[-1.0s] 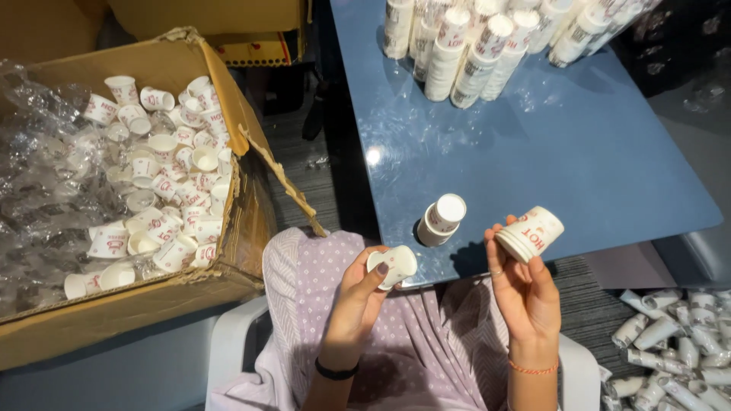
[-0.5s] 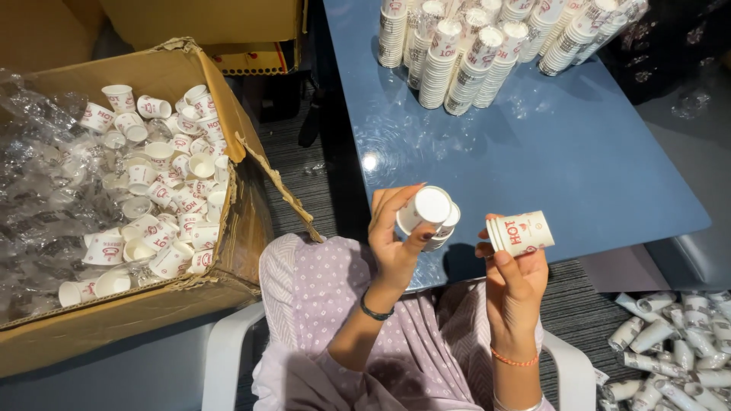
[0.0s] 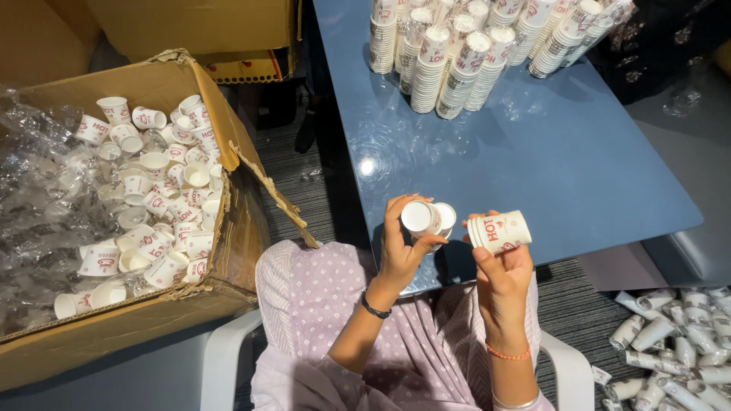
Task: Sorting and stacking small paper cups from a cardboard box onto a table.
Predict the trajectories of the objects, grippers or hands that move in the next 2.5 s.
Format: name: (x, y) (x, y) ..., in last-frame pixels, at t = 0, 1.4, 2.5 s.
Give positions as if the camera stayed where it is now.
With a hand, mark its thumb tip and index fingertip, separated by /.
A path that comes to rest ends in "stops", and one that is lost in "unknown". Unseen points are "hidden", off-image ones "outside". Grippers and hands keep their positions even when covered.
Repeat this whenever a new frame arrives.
white paper cup with red print: (419, 218) (484, 225) (485, 204)
short stack of nested HOT paper cups: (499, 232) (457, 219) (462, 201)
left hand: (447, 240)/(413, 197) (443, 238)/(435, 231) (421, 224)/(423, 223)
right hand: (479, 247)/(498, 215) (442, 235)/(472, 197) (448, 220)/(481, 181)

